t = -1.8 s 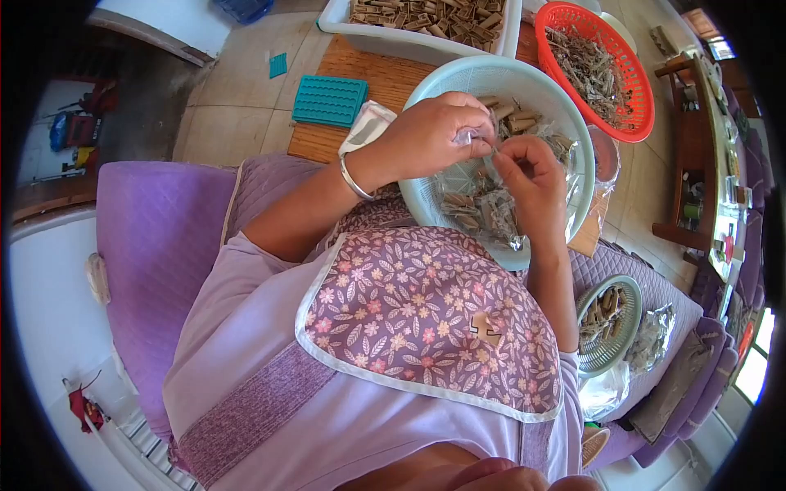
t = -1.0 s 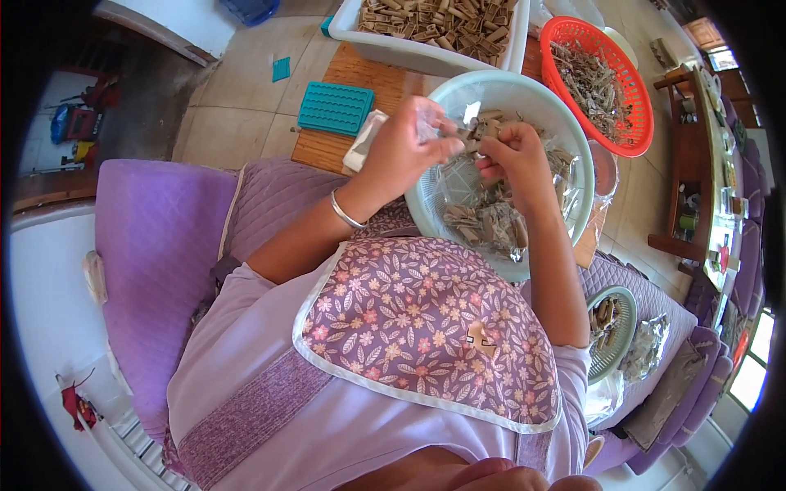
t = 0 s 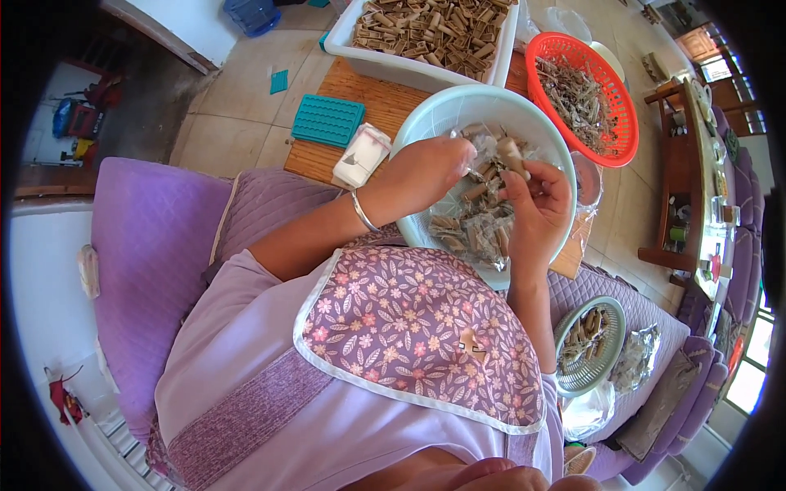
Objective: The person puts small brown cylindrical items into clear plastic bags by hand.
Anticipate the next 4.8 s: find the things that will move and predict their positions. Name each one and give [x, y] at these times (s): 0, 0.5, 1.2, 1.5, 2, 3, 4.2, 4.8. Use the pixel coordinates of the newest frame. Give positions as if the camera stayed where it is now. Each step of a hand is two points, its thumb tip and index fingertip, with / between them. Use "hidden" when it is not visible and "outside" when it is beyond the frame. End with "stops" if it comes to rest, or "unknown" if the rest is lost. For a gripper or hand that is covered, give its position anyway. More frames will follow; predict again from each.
bunch of clear plastic bags: [467, 157] [473, 175] [474, 174] [467, 154] [468, 157] [457, 151] [466, 164] [465, 171]
small clear plastic bag: [481, 147] [486, 166] [492, 177] [489, 180] [488, 184] [476, 200] [498, 180] [488, 192]
small brown cylinder: [511, 156] [496, 162] hidden hidden hidden [469, 203] hidden hidden
left hand: [462, 167]/[465, 154] [465, 180]/[471, 164] [474, 189]/[485, 159] [479, 181]/[480, 146] [481, 180]/[484, 154] [483, 170]/[482, 166] [484, 196]/[495, 143] [481, 203]/[488, 130]
right hand: [508, 177]/[524, 164] [501, 173]/[510, 161] [493, 175]/[498, 167] [499, 173]/[499, 159] [498, 166]/[503, 158] [498, 184]/[497, 180] [530, 170]/[537, 159] [500, 179]/[507, 164]

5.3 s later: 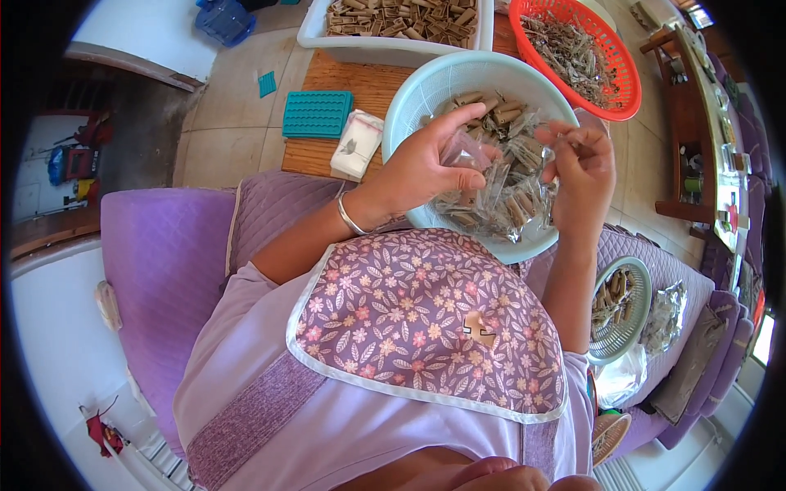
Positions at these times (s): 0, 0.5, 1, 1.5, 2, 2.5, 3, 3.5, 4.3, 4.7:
bunch of clear plastic bags: [463, 151] [473, 156] [471, 154] [457, 162] [450, 173] [455, 164] [464, 141] [428, 129] [441, 140] [429, 126]
small clear plastic bag: [496, 182] [502, 189] [497, 190] [492, 196] [492, 206] [506, 200] hidden hidden hidden hidden
small brown cylinder: hidden hidden hidden [485, 200] [487, 209] [503, 200] hidden hidden hidden hidden
small clear plastic bag: hidden hidden hidden hidden hidden hidden [476, 163] [484, 144] [485, 141] [468, 124]
left hand: [488, 183]/[483, 109] [496, 187]/[495, 141] [492, 179]/[492, 157] [484, 177]/[486, 166] [476, 184]/[476, 183] [475, 168]/[487, 166] [474, 135]/[492, 118] [429, 107]/[446, 94] [467, 152]/[470, 138] [457, 132]/[460, 123]
right hand: [558, 144]/[568, 137] [518, 179]/[523, 173] [514, 176]/[519, 168] [523, 184]/[533, 159] [527, 188]/[529, 181] [530, 182]/[536, 176] [476, 170]/[485, 160] [495, 161]/[489, 149] [490, 161]/[511, 116] [486, 135]/[499, 88]

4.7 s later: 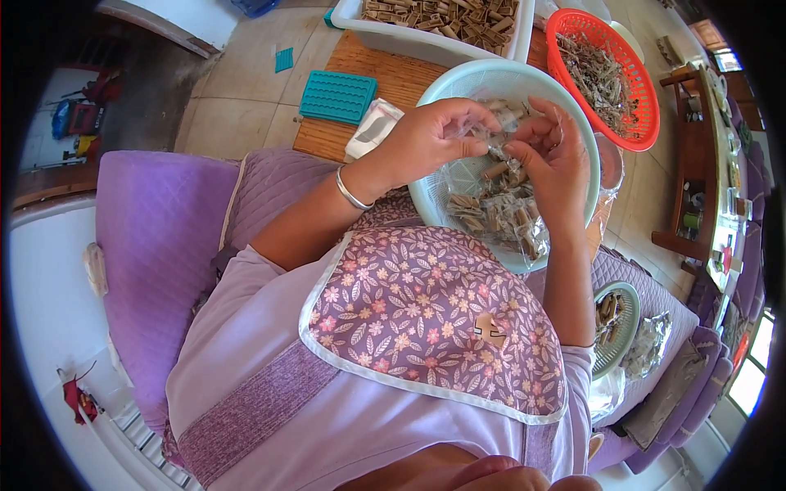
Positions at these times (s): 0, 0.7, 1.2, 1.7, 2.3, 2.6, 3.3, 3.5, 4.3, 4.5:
bunch of clear plastic bags: [459, 128] [450, 114] [477, 122] [481, 143] [471, 118] [495, 156] [501, 160] [502, 160] [490, 129] [491, 124]
small clear plastic bag: [497, 133] [486, 100] [514, 110] [515, 116] [513, 129] [514, 137] [527, 152] [528, 159] [517, 140] [518, 138]
small brown cylinder: hidden [546, 123] [551, 143] [544, 147] [514, 152] [530, 131] [528, 148] hidden hidden hidden
left hand: [487, 138]/[491, 129] [474, 117]/[471, 107] [502, 135]/[490, 110] [499, 146]/[494, 121] [495, 127]/[493, 119] [492, 157]/[498, 142] [492, 166]/[510, 136] [492, 168]/[512, 136] [511, 148]/[503, 129] [510, 146]/[505, 130]
right hand: [512, 146]/[532, 102] [542, 135]/[539, 116] [547, 160]/[550, 138] [545, 157]/[550, 149] [517, 169]/[530, 155] [540, 154]/[551, 137] [526, 161]/[532, 145] [522, 162]/[524, 149] [519, 155]/[521, 145] [523, 160]/[524, 147]

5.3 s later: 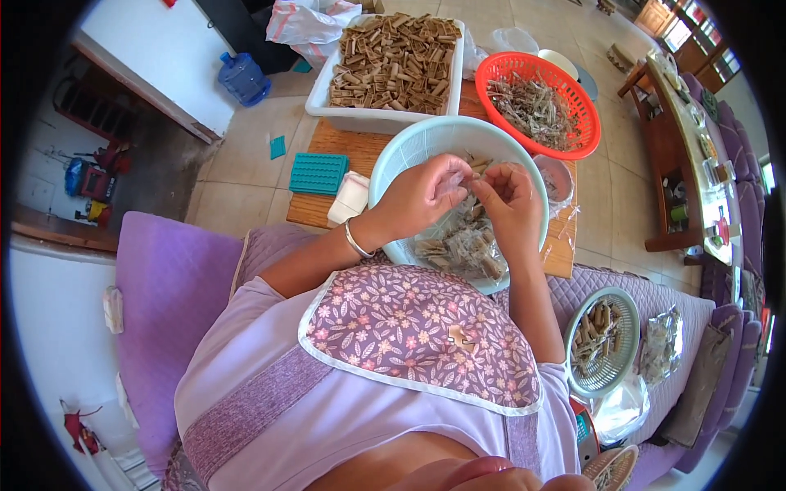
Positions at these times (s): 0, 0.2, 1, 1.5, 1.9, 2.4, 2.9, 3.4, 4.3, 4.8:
bunch of clear plastic bags: [448, 184] [455, 193] [432, 178] [435, 182] [436, 176] [441, 170] [447, 174] [442, 187] [448, 199] [448, 203]
small clear plastic bag: [472, 190] [475, 196] [463, 196] [463, 199] [466, 197] [463, 203] [461, 196] [473, 193] [471, 209] [476, 222]
left hand: [466, 193]/[467, 172] [465, 199]/[468, 177] [452, 195]/[461, 175] [453, 195]/[462, 174] [458, 197]/[463, 169] [464, 185]/[462, 174] [458, 174]/[449, 171] [463, 203]/[471, 172] [463, 223]/[468, 167] [463, 221]/[459, 173]
right hand: [478, 184]/[487, 178] [479, 182]/[488, 177] [485, 173]/[489, 171] [471, 187]/[480, 180] [481, 185]/[486, 180] [472, 198]/[473, 187] [469, 202]/[473, 192] [489, 178]/[491, 170] [480, 186]/[478, 174] [507, 212]/[504, 207]

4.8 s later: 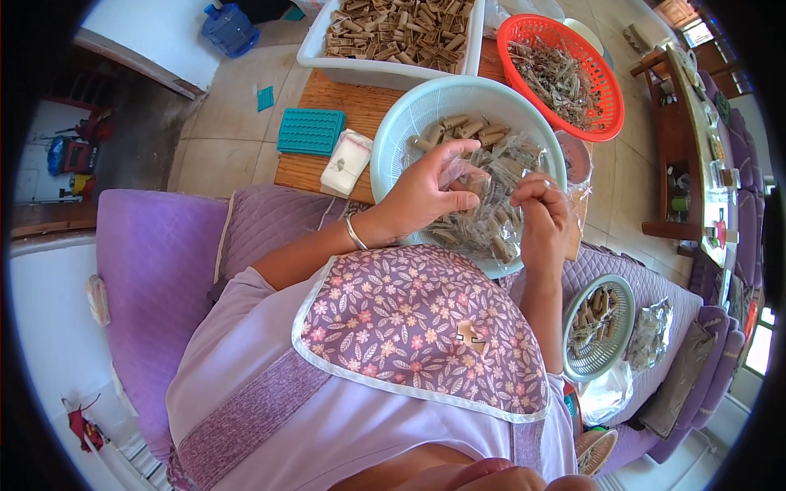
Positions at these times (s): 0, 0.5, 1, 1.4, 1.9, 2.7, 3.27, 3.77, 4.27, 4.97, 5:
bunch of clear plastic bags: [462, 178] [445, 166] [447, 173] [441, 212] [430, 151] [420, 149] [434, 160] [388, 126] [390, 127] [437, 142] [437, 141]
small clear plastic bag: [491, 203] [477, 202] [471, 204] [473, 209] [491, 214] hidden hidden hidden hidden hidden hidden
small brown cylinder: hidden [471, 200] [465, 203] [466, 212] [486, 214] hidden hidden hidden hidden hidden hidden
small clear plastic bag: hidden hidden hidden hidden hidden [473, 173] [484, 161] [408, 129] [403, 98] [453, 113] [454, 112]
small brown cylinder: hidden hidden hidden hidden hidden hidden hidden hidden [470, 115] [473, 136] [473, 135]
left hand: [478, 201]/[475, 145] [473, 184]/[473, 172] [468, 182]/[471, 173] [451, 202]/[467, 198] [452, 169]/[460, 159] [442, 141]/[456, 133] [449, 162]/[461, 149] [405, 138]/[408, 126] [418, 134]/[410, 115] [456, 146]/[444, 123] [455, 144]/[444, 122]
right hand: [525, 195]/[523, 189] [496, 193]/[502, 187] [497, 193]/[501, 191] [502, 194]/[504, 188] [511, 206]/[506, 203] [481, 169]/[488, 165] [482, 175]/[501, 158] [459, 141]/[463, 122] [474, 125]/[477, 115] [479, 152]/[487, 139] [480, 152]/[487, 141]

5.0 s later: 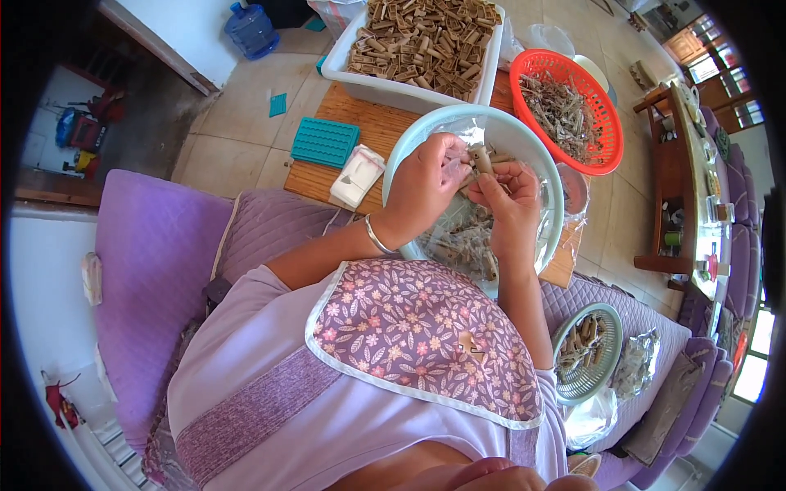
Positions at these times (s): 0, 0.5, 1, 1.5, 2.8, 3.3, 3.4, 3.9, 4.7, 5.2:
bunch of clear plastic bags: [450, 163] [466, 172] [469, 178] [468, 169] [463, 163] [467, 179] [467, 176] [467, 186] [463, 182] [451, 184]
small clear plastic bag: [468, 137] [481, 159] [484, 163] [487, 173] [487, 179] [487, 190] [487, 193] [492, 204] [497, 211] [479, 219]
small brown cylinder: [483, 161] [495, 152] [493, 161] [486, 167] hidden hidden hidden hidden hidden [472, 219]
left hand: [466, 167]/[458, 146] [463, 172]/[469, 162] [469, 170]/[472, 156] [474, 180]/[482, 155] [479, 191]/[481, 136] [483, 206]/[489, 141] [486, 205]/[489, 139] [488, 210]/[488, 153] [486, 213]/[487, 179] [478, 202]/[477, 194]
right hand: [488, 177]/[496, 167] [500, 171]/[512, 159] [503, 170]/[509, 160] [491, 172]/[495, 158] [506, 169]/[514, 157] [502, 173]/[505, 164] [508, 172]/[512, 165] [515, 191]/[520, 180] [523, 215]/[525, 209] [499, 213]/[508, 200]

